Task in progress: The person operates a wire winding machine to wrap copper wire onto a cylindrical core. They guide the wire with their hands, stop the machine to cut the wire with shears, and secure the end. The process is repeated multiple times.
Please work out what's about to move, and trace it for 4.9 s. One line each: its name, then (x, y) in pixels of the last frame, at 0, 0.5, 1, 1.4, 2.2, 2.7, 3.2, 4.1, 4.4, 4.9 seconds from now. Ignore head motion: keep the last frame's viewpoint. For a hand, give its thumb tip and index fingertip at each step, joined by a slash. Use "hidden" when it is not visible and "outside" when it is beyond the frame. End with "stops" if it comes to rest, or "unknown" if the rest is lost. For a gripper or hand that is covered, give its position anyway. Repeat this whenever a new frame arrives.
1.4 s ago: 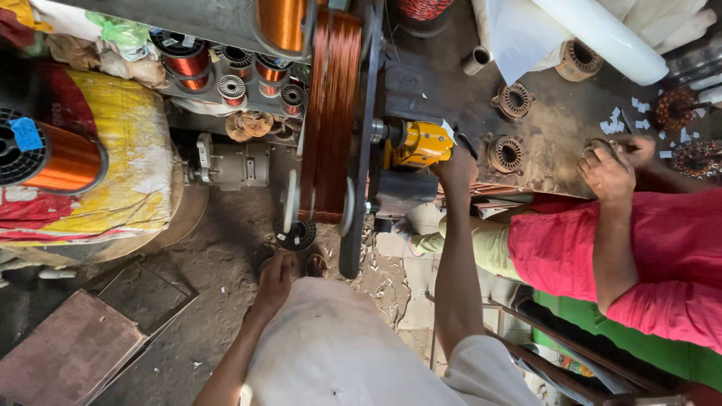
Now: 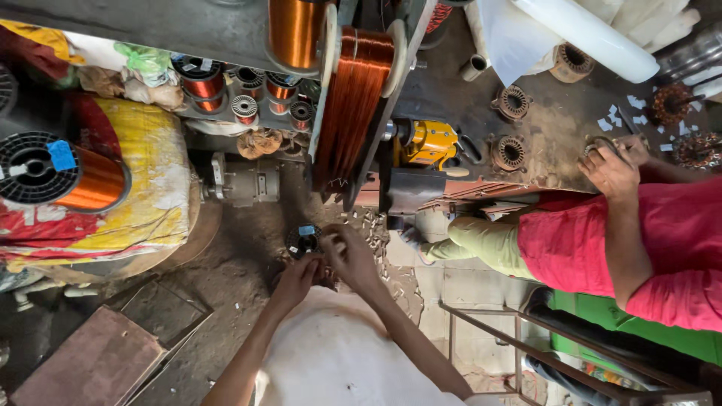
winding frame with copper wire coil: (352, 109) (358, 106) (358, 100) (338, 99) (353, 107) (340, 115) (331, 117) (347, 127) stops
thin white tie string: hidden hidden hidden (424, 26) (455, 69) (405, 35) (383, 78) (338, 138) (342, 139) (349, 131)
left hand: (314, 261)/(320, 256) (304, 152)/(306, 137) (335, 178)/(333, 177) (319, 179)/(319, 184) (327, 180)/(325, 174) (319, 181)/(307, 152) (321, 180)/(309, 151) (305, 150)/(311, 135) (315, 147)/(320, 141) (347, 138)/(339, 124)
right hand: (322, 236)/(330, 223) (322, 237)/(316, 230) (321, 264)/(321, 255) (443, 182)/(450, 173) (518, 92)/(507, 100) (381, 143)/(373, 122) (342, 156)/(323, 142) (355, 138)/(353, 122) (359, 144)/(358, 128) (357, 134)/(357, 117)

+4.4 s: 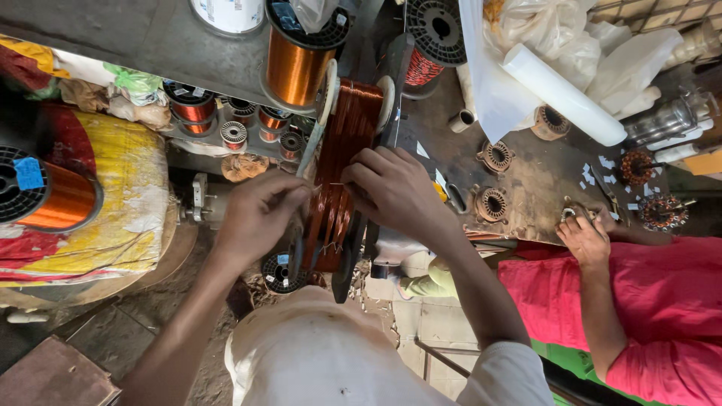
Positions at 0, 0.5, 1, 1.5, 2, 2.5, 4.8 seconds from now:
large black-handled shears: (444, 183) (444, 183) (444, 183) (444, 183) (444, 183) (444, 183) (432, 283)
thin white tie string: (333, 184) (340, 177) (313, 181) (317, 171) (393, 116) (385, 131) hidden
left hand: (305, 192)/(311, 186) (338, 186)/(331, 172) (312, 189)/(306, 182) (303, 176)/(301, 169) (318, 182)/(321, 172) (322, 189)/(314, 187) unknown
right hand: (350, 194)/(350, 178) (349, 185)/(350, 169) (336, 191)/(325, 174) (339, 184)/(330, 167) (338, 211)/(330, 189) (334, 179)/(321, 159) (408, 297)/(410, 283)

